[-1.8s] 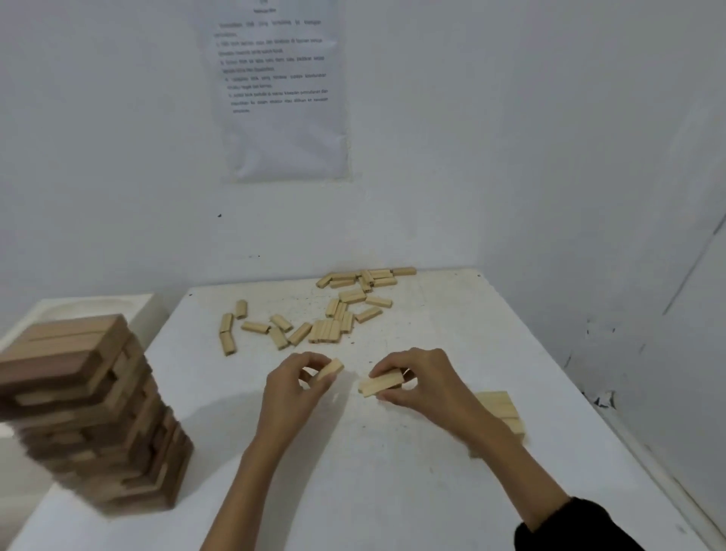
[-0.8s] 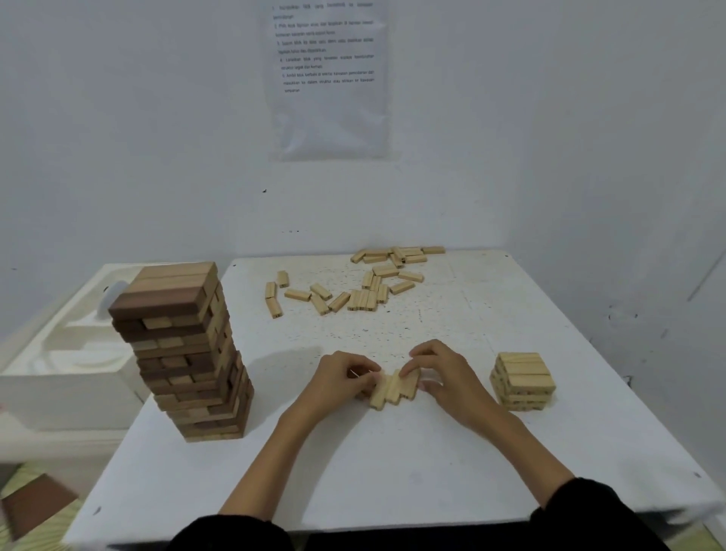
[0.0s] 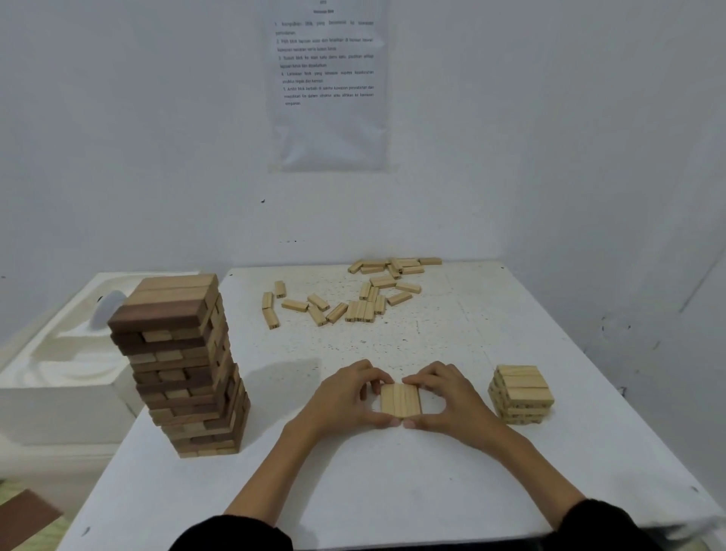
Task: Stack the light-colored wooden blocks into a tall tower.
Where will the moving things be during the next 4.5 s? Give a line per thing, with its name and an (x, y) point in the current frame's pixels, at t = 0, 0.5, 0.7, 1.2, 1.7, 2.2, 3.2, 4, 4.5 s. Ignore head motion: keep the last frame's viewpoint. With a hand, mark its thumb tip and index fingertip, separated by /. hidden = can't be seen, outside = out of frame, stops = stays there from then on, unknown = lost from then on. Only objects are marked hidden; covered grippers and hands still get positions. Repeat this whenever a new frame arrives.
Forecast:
row of three light wooden blocks: (400, 400) (437, 372) (498, 362) (521, 374) stops
row of three light wooden blocks: hidden hidden hidden hidden hidden hidden (410, 285) (407, 302) (432, 317)
left hand: (402, 419)/(398, 381) (439, 395)/(432, 352) (504, 385)/(489, 345) (528, 393)/(513, 358) (534, 398)/(516, 354) (441, 320)/(437, 310) (375, 276)/(375, 274) (384, 288)/(385, 288) (412, 294)/(413, 291)
right hand: (400, 423)/(399, 375) (441, 396)/(433, 353) (503, 388)/(495, 343) (529, 393)/(518, 354) (528, 400)/(514, 354) (491, 343)/(487, 331) (412, 289)/(408, 281) (410, 306)/(405, 295) (436, 320)/(435, 306)

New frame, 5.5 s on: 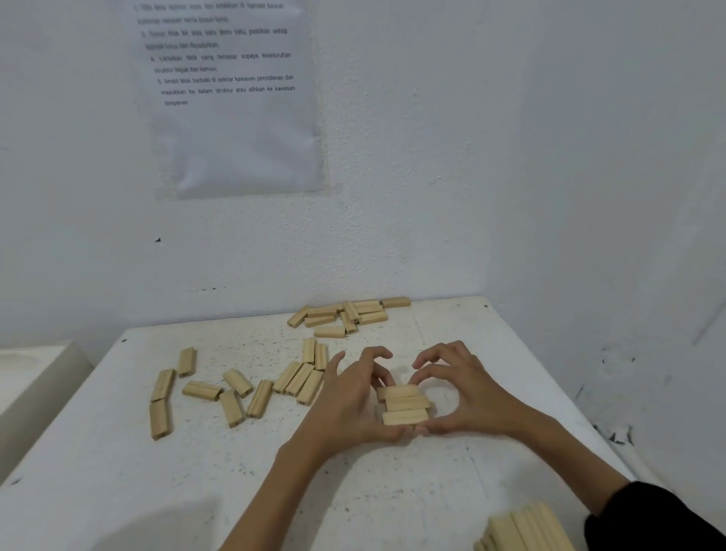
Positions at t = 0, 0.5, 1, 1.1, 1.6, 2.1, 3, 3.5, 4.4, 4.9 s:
row of three light wooden blocks: (405, 404) outside outside outside outside outside (548, 541) (546, 547) stops
left hand: (421, 436)/(398, 356) outside/(355, 529) outside outside/(273, 543) outside outside outside/(521, 495) (438, 495)/(449, 456) (494, 521)/(469, 470) outside/(491, 530)
right hand: (415, 430)/(405, 387) outside/(355, 527) outside outside outside outside outside/(536, 491) (625, 493)/(565, 433) outside/(567, 483) outside/(522, 511)

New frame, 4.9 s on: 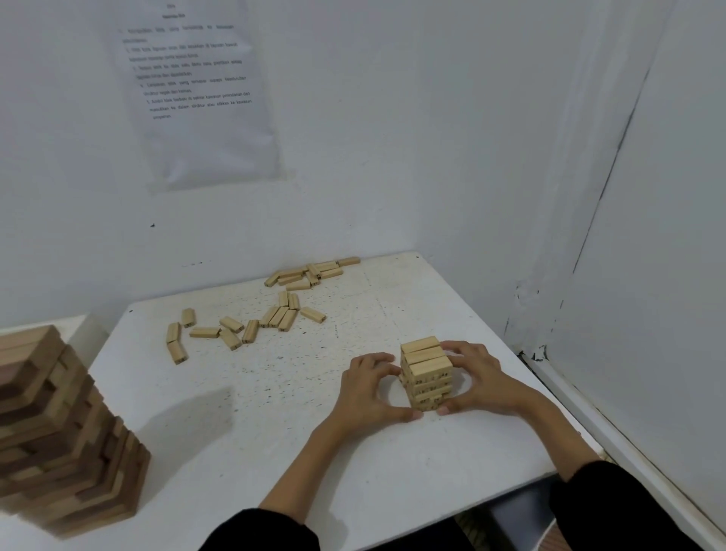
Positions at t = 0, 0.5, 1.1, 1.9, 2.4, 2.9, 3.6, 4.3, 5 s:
row of three light wooden blocks: hidden hidden hidden hidden hidden hidden (326, 269) (339, 284) (318, 314)
left hand: (427, 416)/(408, 373) (430, 409)/(412, 366) (392, 349)/(391, 349) (386, 353)/(409, 338) (322, 316)/(328, 306) (293, 272)/(296, 261) (287, 264)/(286, 259) (283, 264)/(284, 261) (288, 287)/(281, 282)
right hand: (433, 413)/(426, 358) (431, 413)/(422, 348) (477, 344)/(441, 335) (473, 334)/(428, 334) (409, 303)/(397, 301) (335, 272)/(323, 259) (336, 273)/(324, 260) (342, 289)/(336, 280) (326, 321)/(320, 305)

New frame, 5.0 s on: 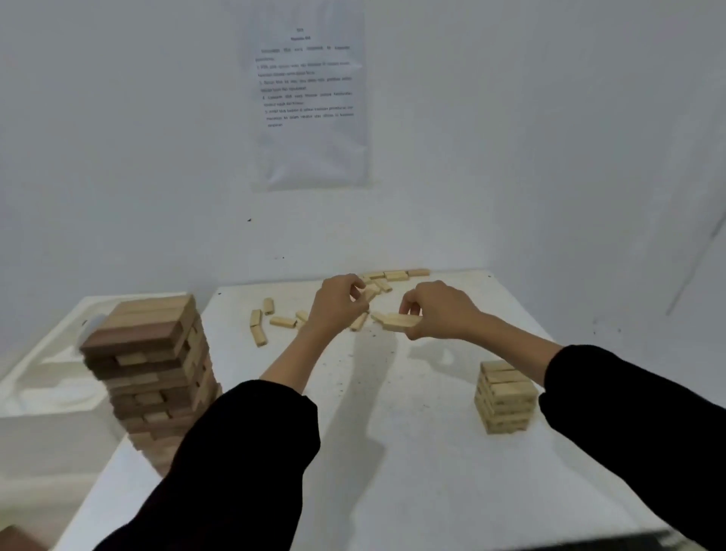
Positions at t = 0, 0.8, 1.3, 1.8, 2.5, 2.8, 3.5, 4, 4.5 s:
row of three light wooden blocks: (397, 322) (388, 421) (388, 419) (395, 426) (380, 427) (379, 427) (441, 357) (507, 368) (509, 376)
left hand: (370, 292)/(363, 286) (362, 424)/(354, 400) (393, 444)/(381, 389) (397, 450)/(395, 383) (380, 451)/(378, 401) (375, 450)/(375, 401) (435, 383)/(433, 325) (512, 393)/(500, 337) (515, 399)/(501, 342)
right hand: (406, 330)/(400, 314) (388, 460)/(385, 405) (399, 445)/(394, 405) (406, 447)/(401, 402) (388, 453)/(381, 402) (383, 451)/(374, 403) (443, 382)/(434, 332) (516, 389)/(500, 349) (519, 396)/(500, 355)

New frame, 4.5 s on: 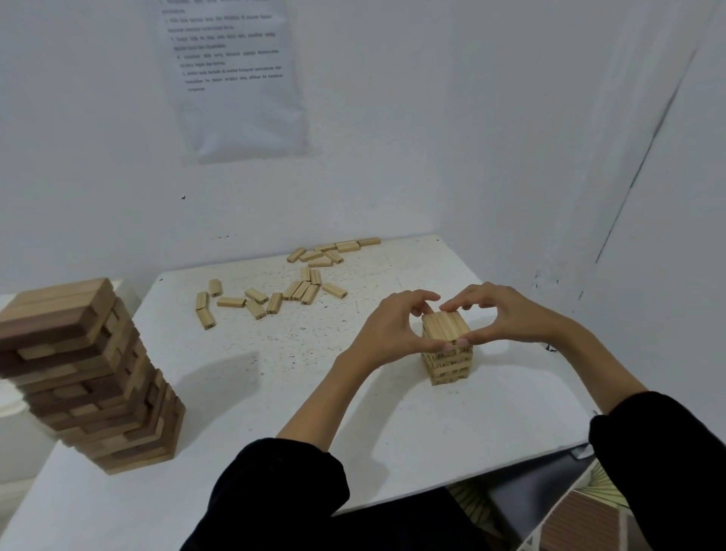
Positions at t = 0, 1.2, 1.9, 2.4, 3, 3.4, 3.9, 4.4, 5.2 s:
row of three light wooden blocks: hidden hidden (308, 298) (326, 321) (341, 372) (332, 397) (326, 392) (324, 395) (320, 392)
left hand: (451, 346)/(439, 296) (290, 309)/(281, 290) (291, 307)/(272, 288) (282, 307)/(270, 283) (284, 350)/(290, 335) (311, 382)/(311, 363) (291, 390)/(294, 368) (324, 438)/(311, 352) (316, 429)/(295, 363)
right hand: (456, 343)/(438, 308) (323, 296)/(321, 283) (296, 305)/(311, 287) (320, 328)/(326, 317) (335, 384)/(340, 369) (333, 420)/(325, 388) (345, 382)/(331, 379) (332, 424)/(321, 366) (337, 409)/(341, 380)

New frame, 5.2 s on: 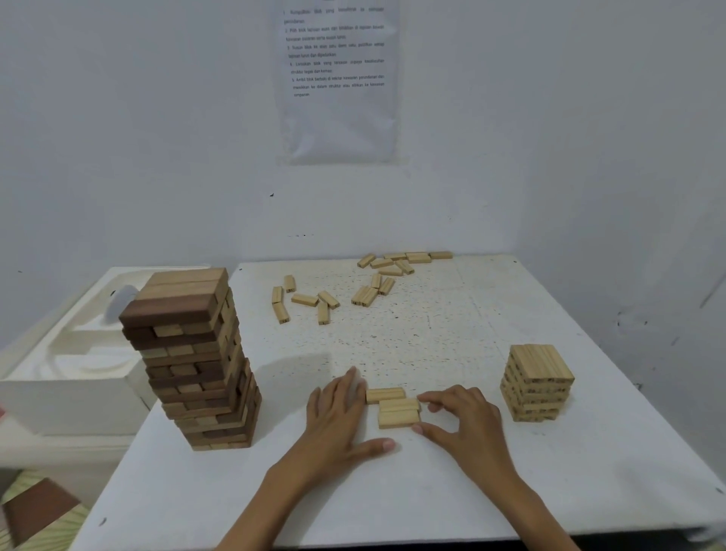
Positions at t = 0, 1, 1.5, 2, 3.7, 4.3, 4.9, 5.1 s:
row of three light wooden blocks: (395, 407) (390, 405) (390, 407) (500, 340) (554, 360) stops
left hand: (396, 447)/(367, 372) (400, 442)/(367, 367) (390, 430)/(387, 389) (504, 365)/(486, 320) (537, 309)/(528, 324) (571, 393)/(541, 343) (569, 386)/(535, 333) (524, 343)/(509, 323)
right hand: (408, 427)/(415, 397) (393, 423)/(409, 386) (394, 427)/(393, 382) (509, 369)/(500, 321) (587, 327)/(552, 317) (555, 380)/(539, 338) (574, 361)/(545, 333) (576, 323)/(558, 316)

